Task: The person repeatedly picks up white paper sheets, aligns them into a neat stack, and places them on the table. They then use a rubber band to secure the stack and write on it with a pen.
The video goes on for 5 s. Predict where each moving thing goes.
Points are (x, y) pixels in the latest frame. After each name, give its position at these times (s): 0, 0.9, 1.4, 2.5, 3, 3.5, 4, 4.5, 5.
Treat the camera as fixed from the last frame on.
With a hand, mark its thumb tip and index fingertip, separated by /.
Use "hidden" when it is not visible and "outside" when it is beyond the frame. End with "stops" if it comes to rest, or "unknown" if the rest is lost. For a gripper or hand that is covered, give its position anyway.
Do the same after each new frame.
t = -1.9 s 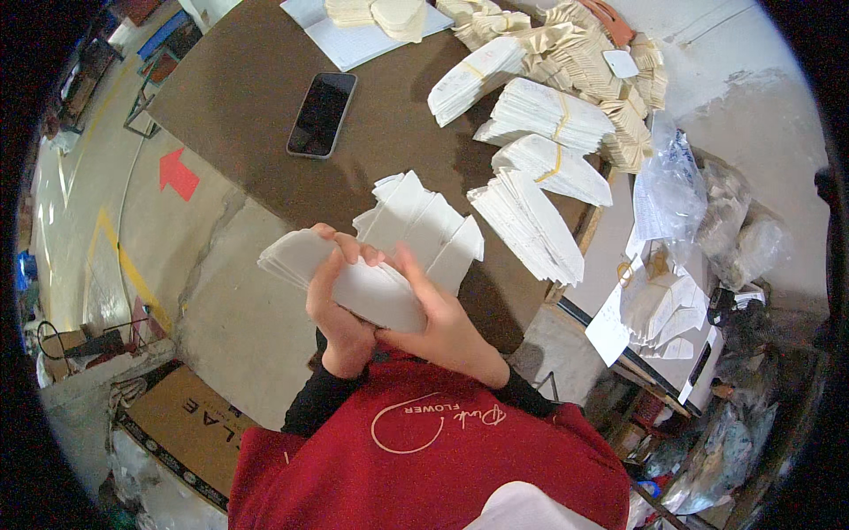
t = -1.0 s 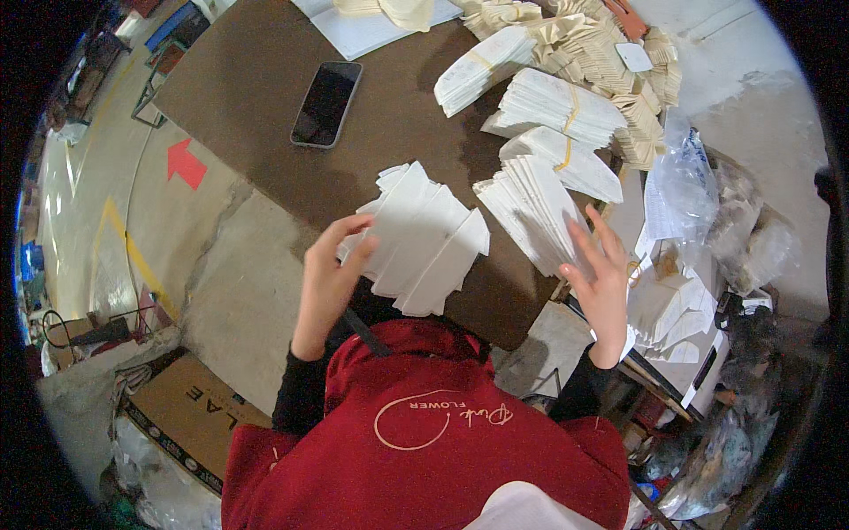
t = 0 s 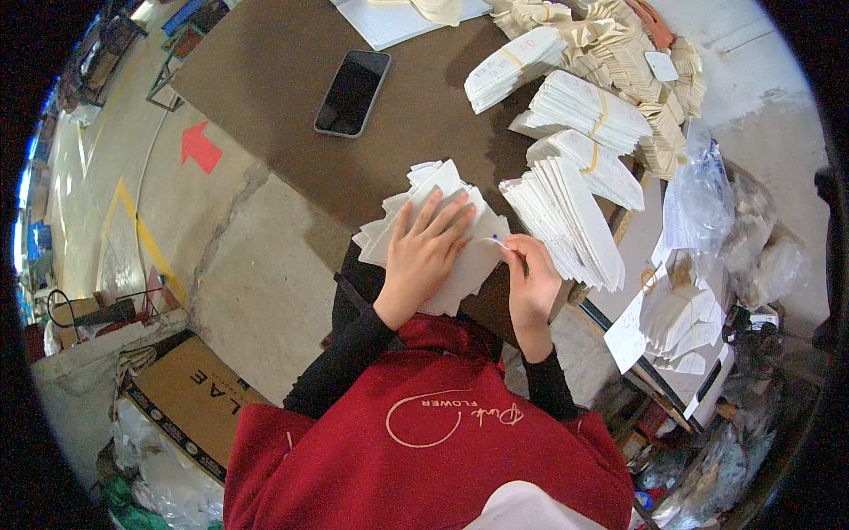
slim stack of white paper pieces: (491, 242) (511, 354) (419, 207) (419, 211) (408, 217) (426, 201) (421, 271) (359, 194) (411, 169)
left hand: (464, 240)/(472, 210) (463, 245)/(488, 225) (423, 227)/(423, 190) (432, 210)/(430, 178) (435, 209)/(433, 177) (441, 219)/(449, 184) (453, 267)/(462, 272) (382, 192)/(375, 192) (429, 193)/(408, 167)
right hand: (508, 247)/(512, 242) (604, 335)/(609, 335) (473, 210)/(486, 189) (482, 203)/(481, 201) (486, 326)/(491, 349) (550, 304)/(592, 319) (455, 222)/(457, 202) (444, 177)/(458, 160) (448, 221)/(451, 227)

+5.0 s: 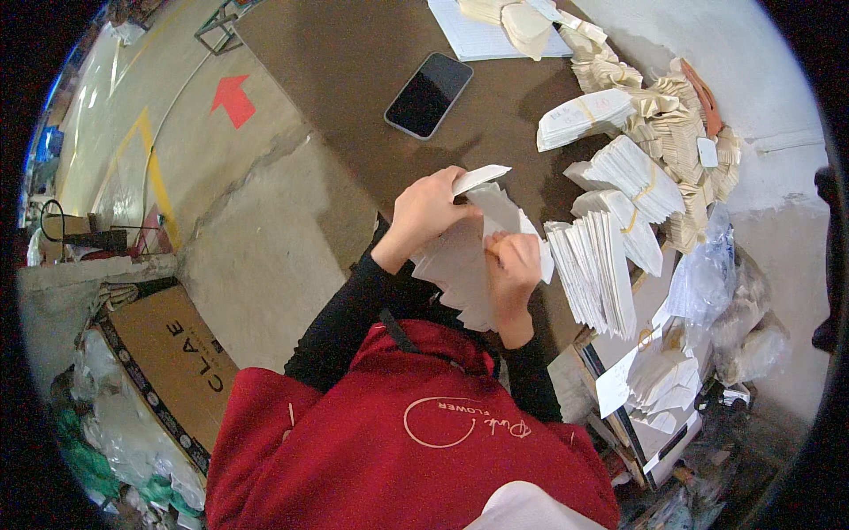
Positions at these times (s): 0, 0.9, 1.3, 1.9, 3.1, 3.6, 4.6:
slim stack of white paper pieces: (464, 184) (458, 235) (465, 300) (528, 319) (421, 239) (426, 235) (450, 274)
left hand: (477, 212)/(460, 181) (447, 186)/(506, 213) (457, 271)/(518, 272) (507, 319)/(514, 294) (434, 260)/(412, 226) (447, 253)/(418, 220) (436, 288)/(492, 246)
right hand: (490, 244)/(493, 251) (623, 319)/(628, 320) (604, 293)/(611, 293) (659, 335)/(664, 334) (479, 274)/(512, 252) (488, 289)/(494, 283) (485, 282)/(489, 273)

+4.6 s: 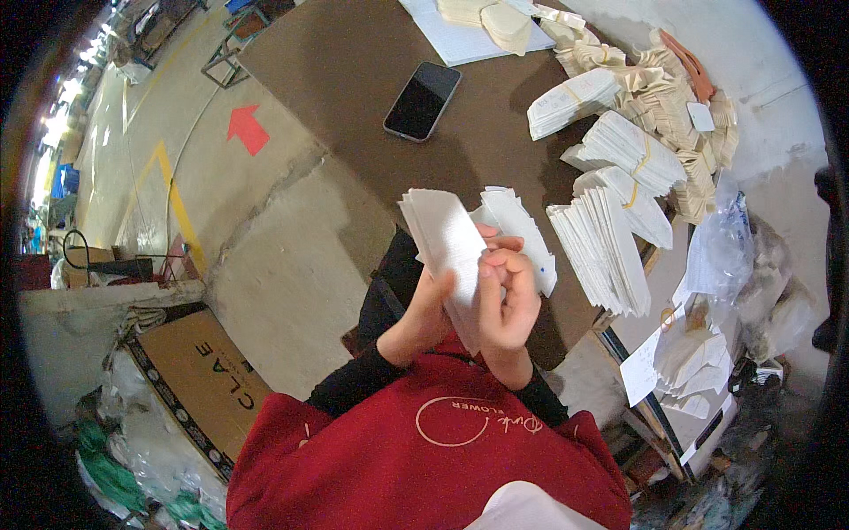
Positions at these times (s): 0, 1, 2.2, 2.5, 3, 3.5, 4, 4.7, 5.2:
crisscrossed pile of white paper pieces: (504, 233) (504, 233) (504, 233) (504, 233) (490, 267) (493, 252) (510, 261) (458, 177) (409, 171)
slim stack of white paper pieces: (450, 258) (444, 257) (454, 260) (462, 274) (382, 248) (450, 217) (435, 204) (387, 145) (443, 256)
left hand: (430, 266)/(490, 230) (457, 228)/(472, 226) (456, 218)/(483, 235) (432, 244)/(473, 245) (407, 227)/(408, 221) (451, 227)/(452, 207) (470, 211)/(465, 198) (408, 141)/(398, 135) (436, 214)/(484, 231)
right hand: (486, 265)/(488, 254) (501, 228)/(523, 209) (721, 363)/(734, 355) (468, 270)/(493, 224) (508, 231)/(530, 212) (455, 297)/(460, 303) (466, 302)/(470, 305) (580, 350)/(576, 344) (464, 206)/(458, 185)

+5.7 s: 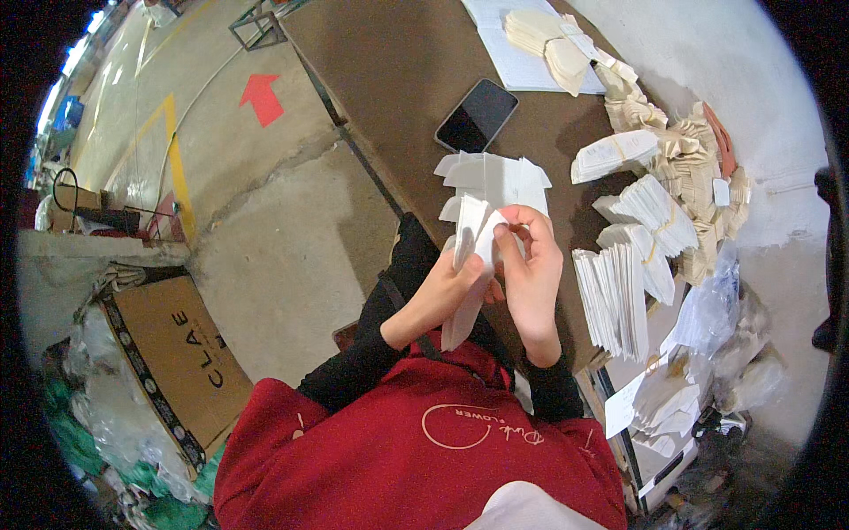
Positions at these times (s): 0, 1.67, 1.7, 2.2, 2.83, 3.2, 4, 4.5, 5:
slim stack of white paper pieces: (471, 265) (439, 263) (431, 261) (462, 201) (478, 194) (471, 178) (452, 186) stops
left hand: (475, 247)/(496, 254) (469, 266)/(472, 247) (460, 262)/(458, 239) (474, 214)/(459, 189) (498, 206)/(473, 176) (477, 190)/(467, 169) (457, 199)/(443, 166) stops
right hand: (496, 232)/(502, 210) (522, 206)/(541, 175) (517, 203)/(542, 171) (519, 231)/(546, 202) (516, 300)/(524, 299) (543, 250)/(568, 216) (481, 218)/(512, 193) (486, 188)/(514, 184) (493, 187)/(506, 186)

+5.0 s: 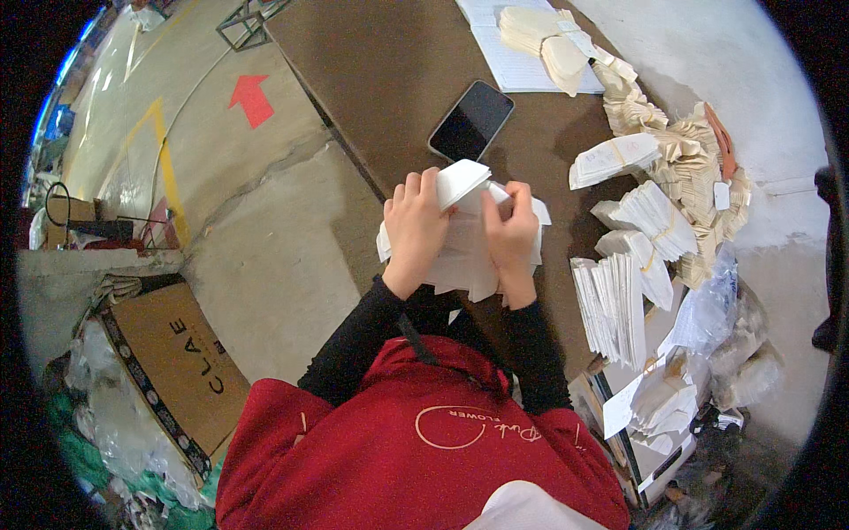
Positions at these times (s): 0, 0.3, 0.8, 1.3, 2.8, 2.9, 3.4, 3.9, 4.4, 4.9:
crisscrossed pile of white paper pieces: (464, 238) (464, 238) (464, 238) (464, 238) (464, 238) (464, 238) (484, 247) (473, 265) stops
slim stack of white paper pieces: (446, 192) (443, 192) (438, 185) (491, 273) (427, 280) (407, 270) (418, 241) (485, 193) (479, 196) (416, 214)
left hand: (450, 208)/(434, 173) (452, 209)/(434, 172) (448, 202)/(434, 168) (445, 245)/(529, 244) (452, 266)/(454, 261) (429, 251)/(433, 248) (438, 255)/(432, 232) (491, 225)/(489, 183) (488, 232)/(491, 185) (426, 229)/(421, 195)
right hand: (489, 195)/(502, 193) (512, 274)/(515, 280) (643, 386)/(648, 370) (578, 297)/(596, 281) (495, 264)/(519, 236) (485, 261)/(518, 234) (474, 264)/(503, 252) (476, 268)/(501, 272) (450, 372)/(459, 370) (513, 239)/(516, 224)

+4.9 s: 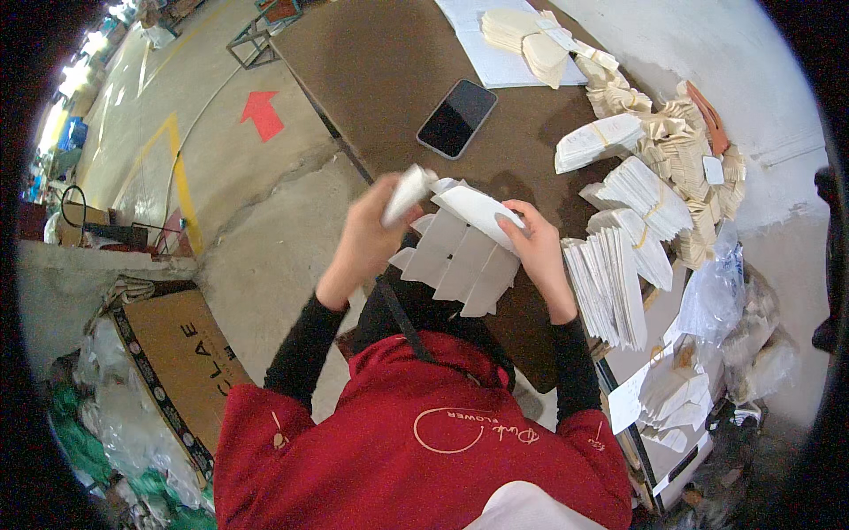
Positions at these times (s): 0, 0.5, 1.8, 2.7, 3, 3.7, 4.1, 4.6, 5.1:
crisscrossed pile of white paper pieces: (460, 248) (460, 248) (460, 248) (460, 248) (460, 248) (460, 248) (462, 219) (497, 226) (543, 202)
slim stack of white paper pieces: (405, 199) (438, 284) (448, 238) (385, 266) (404, 268) (384, 266) (394, 270) (405, 261) (414, 242)
left hand: (414, 212)/(409, 181) (439, 294)/(458, 259) (457, 217)/(472, 205) (408, 258)/(407, 248) (423, 269)/(425, 247) (403, 256)/(399, 240) (412, 254)/(407, 239) (415, 241)/(422, 229) (415, 221)/(425, 200)
right hand: (502, 224)/(506, 210) (472, 228)/(482, 196) (464, 249)/(465, 238) (419, 287)/(435, 236) (439, 290)/(446, 243) (549, 235)/(545, 202) (451, 280)/(456, 240) (551, 228)/(528, 228) (550, 264)/(557, 240)

